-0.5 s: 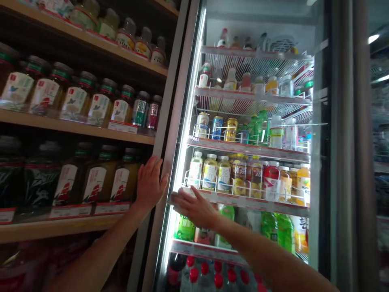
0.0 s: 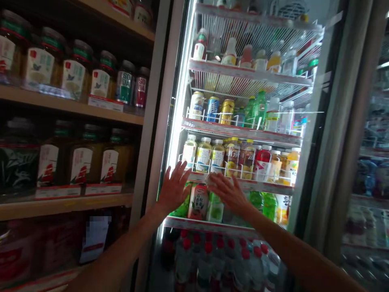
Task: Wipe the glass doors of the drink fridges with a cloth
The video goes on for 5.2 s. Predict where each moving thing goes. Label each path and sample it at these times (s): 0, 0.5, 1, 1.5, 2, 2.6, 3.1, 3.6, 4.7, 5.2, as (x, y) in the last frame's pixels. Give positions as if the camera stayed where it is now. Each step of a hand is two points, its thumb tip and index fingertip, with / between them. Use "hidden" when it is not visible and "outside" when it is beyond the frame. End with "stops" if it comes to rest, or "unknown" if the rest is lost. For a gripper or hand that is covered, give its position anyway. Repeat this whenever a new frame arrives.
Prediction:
small pale cloth: (211, 179) (222, 182) (184, 199) (183, 224) (225, 194) (241, 221) (303, 214) (291, 216) (217, 188) (168, 200)
left hand: (189, 183)/(192, 169) (193, 200)/(196, 186) (167, 208)/(169, 193) (165, 221)/(167, 205) (189, 221)/(192, 205) (220, 223)/(224, 206) (225, 223)/(229, 207) (209, 222)/(213, 205) (173, 218)/(172, 199) (153, 222)/(151, 202)
right hand: (219, 193)/(208, 186) (224, 205)/(215, 194) (192, 218)/(181, 207) (192, 231)/(180, 224) (229, 218)/(219, 206) (246, 226)/(238, 214) (293, 228)/(297, 213) (273, 228)/(278, 213) (216, 212)/(209, 198) (178, 216)/(166, 206)

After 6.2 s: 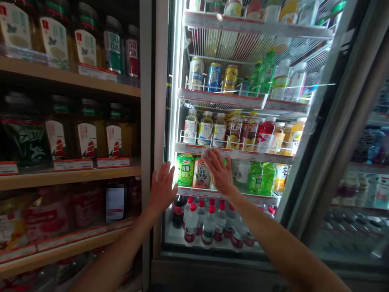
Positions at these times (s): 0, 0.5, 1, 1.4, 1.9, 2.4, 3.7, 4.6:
small pale cloth: (207, 153) (225, 164) (231, 176) (242, 177) (276, 161) (313, 139) (223, 111) (236, 117)
left hand: (175, 183)/(175, 167) (193, 180)/(194, 164) (206, 179)/(207, 163) (217, 176)/(219, 160) (223, 169)/(227, 153) (225, 156)/(228, 140) (227, 112)/(224, 98) (233, 130)/(237, 117)
right hand: (210, 176)/(201, 165) (228, 179)/(221, 167) (237, 182)/(228, 171) (248, 182)/(241, 171) (273, 175)/(272, 161) (294, 150)/(306, 135) (276, 129)/(285, 115) (271, 133)/(284, 118)

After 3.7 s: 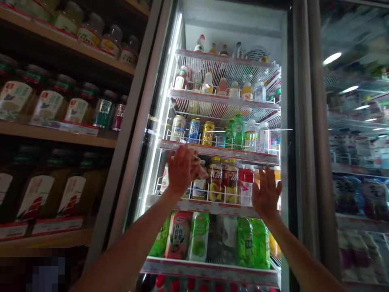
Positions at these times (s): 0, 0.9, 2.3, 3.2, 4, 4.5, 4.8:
small pale cloth: (197, 165) (211, 170) (173, 176) (200, 163) (237, 190) (235, 174) (203, 165)
left hand: (201, 166)/(197, 153) (209, 183)/(213, 170) (176, 194)/(182, 182) (202, 180)/(210, 169) (229, 199)/(238, 191) (226, 184)/(236, 176) (203, 180)/(209, 167)
right hand: (254, 182)/(259, 168) (250, 186)/(259, 171) (243, 192)/(250, 176) (245, 193)/(249, 179) (258, 180)/(264, 167) stops

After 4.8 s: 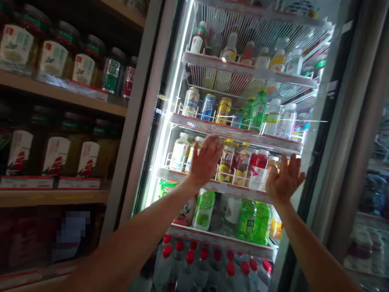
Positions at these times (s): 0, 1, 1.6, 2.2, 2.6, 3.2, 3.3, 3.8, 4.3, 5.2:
small pale cloth: (215, 143) (178, 157) (212, 188) (186, 173) (174, 175) (170, 169) (199, 190) (215, 188) (220, 154) (204, 106)
left hand: (214, 158)/(222, 146) (183, 172)/(188, 160) (205, 203)/(216, 196) (185, 188)/(193, 178) (178, 192)/(185, 184) (177, 187)/(183, 177) (190, 202)/(199, 195) (204, 194)/(215, 188) (219, 173)/(228, 166) (210, 124)/(216, 112)
right hand: (272, 167)/(282, 155) (259, 179)/(267, 165) (254, 185)/(263, 170) (254, 186)/(261, 171) (253, 187)/(261, 173) (253, 188)/(261, 174) (252, 188)/(261, 174) (252, 189)/(261, 174) (252, 189)/(260, 174) (254, 162)/(261, 148)

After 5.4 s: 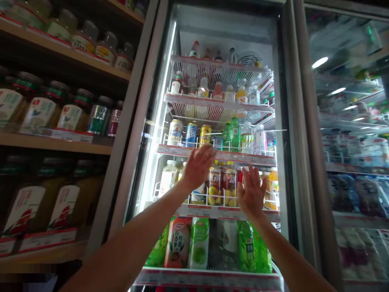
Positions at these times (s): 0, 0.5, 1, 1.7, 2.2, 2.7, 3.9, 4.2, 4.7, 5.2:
small pale cloth: (210, 151) (199, 151) (226, 151) (249, 142) (222, 145) (212, 156) (170, 168) (160, 171) (166, 185) (180, 198)
left hand: (203, 159)/(210, 149) (191, 161)/(199, 152) (225, 164)/(232, 154) (247, 153)/(254, 145) (227, 160)/(233, 149) (208, 166)/(215, 155) (175, 184)/(179, 172) (169, 189)/(174, 175) (169, 204)/(176, 189) (170, 209)/(179, 197)
right hand: (239, 182)/(242, 167) (239, 183)/(241, 169) (242, 180)/(246, 165) (267, 175)/(273, 162) (258, 170)/(264, 155) (234, 166)/(236, 152) (229, 179)/(232, 164) (228, 181)/(231, 166) (227, 185)/(230, 170) (226, 188)/(230, 172)

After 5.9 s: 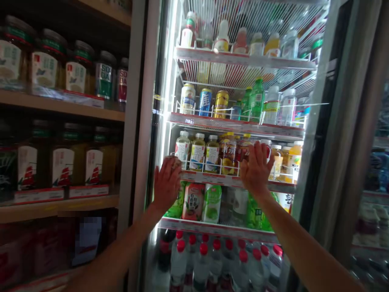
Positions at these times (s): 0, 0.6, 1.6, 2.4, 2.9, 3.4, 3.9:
small pale cloth: (174, 163) (211, 169) (270, 169) (264, 180) (240, 188) (240, 198) (245, 203)
left hand: (178, 180)/(184, 168) (208, 184)/(217, 174) (192, 188)/(190, 172) (192, 187)/(191, 173) (193, 189)/(191, 174) (193, 190)/(191, 176) (196, 198)/(193, 184)
right hand: (243, 160)/(249, 144) (244, 161)/(251, 145) (255, 177)/(256, 166) (256, 194)/(255, 183) (239, 202)/(236, 190) (240, 212)/(236, 200) (242, 216)/(240, 202)

